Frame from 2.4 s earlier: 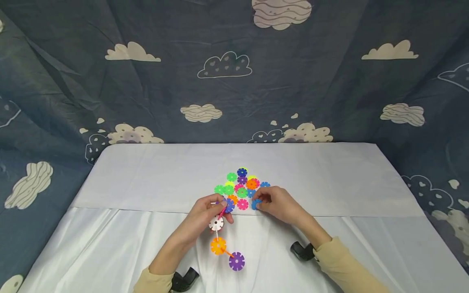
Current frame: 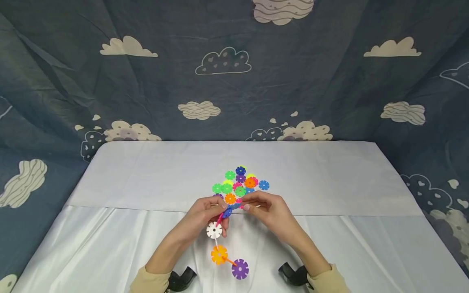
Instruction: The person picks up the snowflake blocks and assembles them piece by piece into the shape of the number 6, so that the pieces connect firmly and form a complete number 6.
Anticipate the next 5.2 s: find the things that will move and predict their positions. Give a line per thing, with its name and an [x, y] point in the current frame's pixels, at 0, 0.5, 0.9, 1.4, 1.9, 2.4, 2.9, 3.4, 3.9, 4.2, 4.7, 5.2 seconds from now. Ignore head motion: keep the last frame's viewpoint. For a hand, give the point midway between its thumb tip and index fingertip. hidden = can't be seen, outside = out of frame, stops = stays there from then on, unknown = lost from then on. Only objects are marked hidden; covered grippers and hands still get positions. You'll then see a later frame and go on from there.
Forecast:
multicolored snowflake block chain: [214, 230] [211, 226] [211, 226] [212, 226] [212, 227] [212, 230] [213, 230] [216, 226] [225, 236] [219, 239] [213, 236] [214, 240]
light blue snowflake block: [235, 207] [230, 202] [231, 201] [230, 201] [232, 203] [234, 208] [233, 207] [232, 203] [226, 206] [223, 207] [217, 210] [217, 211]
pink snowflake block: [240, 202] [240, 202] [242, 205] [243, 206] [247, 204] [245, 205] [244, 205] [244, 200] [235, 204] [229, 204] [223, 201] [224, 202]
left hand: [234, 210] [231, 205] [231, 206] [231, 205] [232, 207] [234, 210] [234, 210] [236, 205] [243, 205] [237, 206] [231, 202] [232, 202]
right hand: [248, 204] [249, 200] [248, 204] [249, 206] [253, 202] [249, 201] [248, 200] [249, 196] [247, 202] [248, 200] [243, 196] [238, 202]

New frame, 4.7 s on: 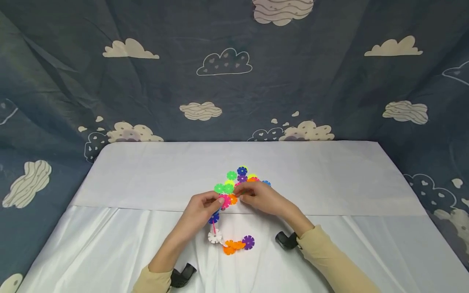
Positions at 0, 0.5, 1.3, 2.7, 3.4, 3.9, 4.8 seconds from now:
multicolored snowflake block chain: [215, 236] [215, 240] [218, 239] [216, 246] [231, 249] [229, 246] [228, 246]
light blue snowflake block: [218, 210] [219, 211] [220, 210] [220, 213] [224, 219] [222, 216] [221, 216]
pink snowflake block: [224, 201] [226, 202] [226, 201] [228, 205] [229, 210] [226, 206] [226, 206]
right hand: [244, 196] [239, 202] [249, 196] [245, 206] [245, 201] [259, 190] [258, 193]

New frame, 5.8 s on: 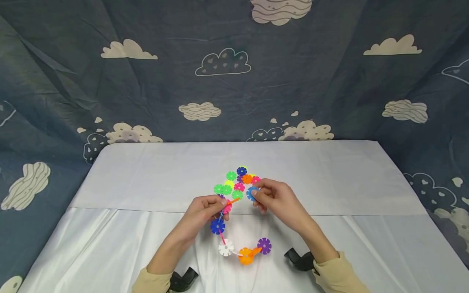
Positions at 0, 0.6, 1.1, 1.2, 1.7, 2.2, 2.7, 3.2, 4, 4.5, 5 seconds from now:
multicolored snowflake block chain: [226, 247] [223, 250] [225, 248] [227, 247] [239, 248] [234, 255] [232, 256] [232, 256] [232, 254] stops
light blue snowflake block: [221, 216] [220, 219] [222, 219] [223, 218] [222, 229] [218, 232] stops
pink snowflake block: [226, 208] [227, 210] [228, 210] [228, 209] [223, 220] [219, 222] stops
orange snowflake block: [234, 202] [235, 204] [235, 205] [236, 203] [229, 213] [224, 215] stops
light blue snowflake block: [252, 194] [245, 200] [244, 200] [244, 199] [235, 204] [230, 206] stops
light blue snowflake block: [266, 185] [266, 185] [266, 185] [266, 185] [266, 185] [266, 185] [266, 185] [267, 187] [266, 191] [268, 194] [270, 195]
right hand: [258, 194] [248, 197] [246, 198] [246, 196] [244, 204] [265, 187] [271, 181] [273, 186] [272, 191] [273, 195] [276, 196]

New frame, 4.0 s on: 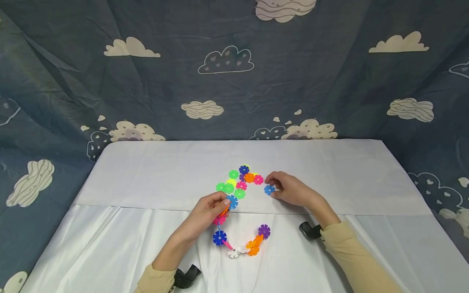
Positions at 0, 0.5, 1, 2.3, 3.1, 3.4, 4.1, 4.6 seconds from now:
light blue snowflake block: [269, 190] [271, 194] [272, 194] [247, 200] [246, 208] [245, 208] [240, 200] [239, 204]
right hand: [275, 190] [276, 194] [278, 195] [254, 196] [252, 203] [250, 203] [262, 192] [266, 179]

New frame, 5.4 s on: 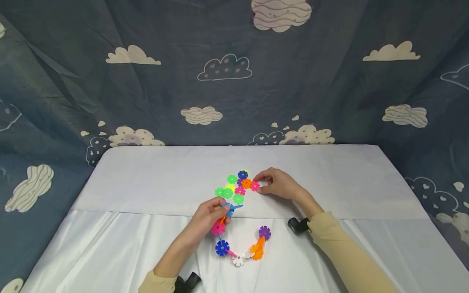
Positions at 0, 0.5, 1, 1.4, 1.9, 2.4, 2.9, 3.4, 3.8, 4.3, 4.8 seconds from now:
multicolored snowflake block chain: [239, 260] [238, 260] [238, 260] [238, 250] [237, 254] [231, 258] [233, 261] [235, 259] [231, 255] [236, 254] [248, 256]
light blue snowflake block: [229, 210] [228, 210] [229, 210] [229, 207] [228, 208] [228, 210] [230, 212] [229, 211] [226, 210] [227, 211] [228, 220]
pink snowflake block: [255, 186] [259, 189] [260, 197] [250, 200] [249, 203] [249, 206] [252, 207] [248, 206] [245, 208] [245, 206] [239, 208]
right hand: [263, 186] [267, 188] [265, 194] [257, 199] [255, 202] [253, 206] [258, 207] [252, 205] [249, 207] [250, 206] [245, 204]

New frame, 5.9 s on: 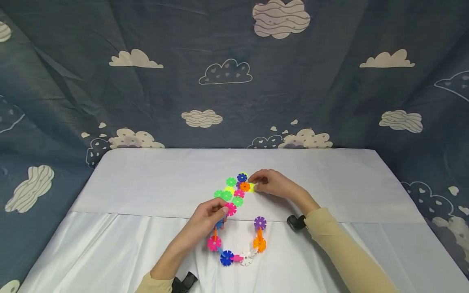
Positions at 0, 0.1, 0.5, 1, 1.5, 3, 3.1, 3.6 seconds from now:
yellow snowflake block: [253, 187] [253, 188] [253, 188] [254, 190] [255, 192] [260, 197] stops
right hand: [258, 184] [257, 185] [259, 188] [259, 191] [260, 193] [266, 199] stops

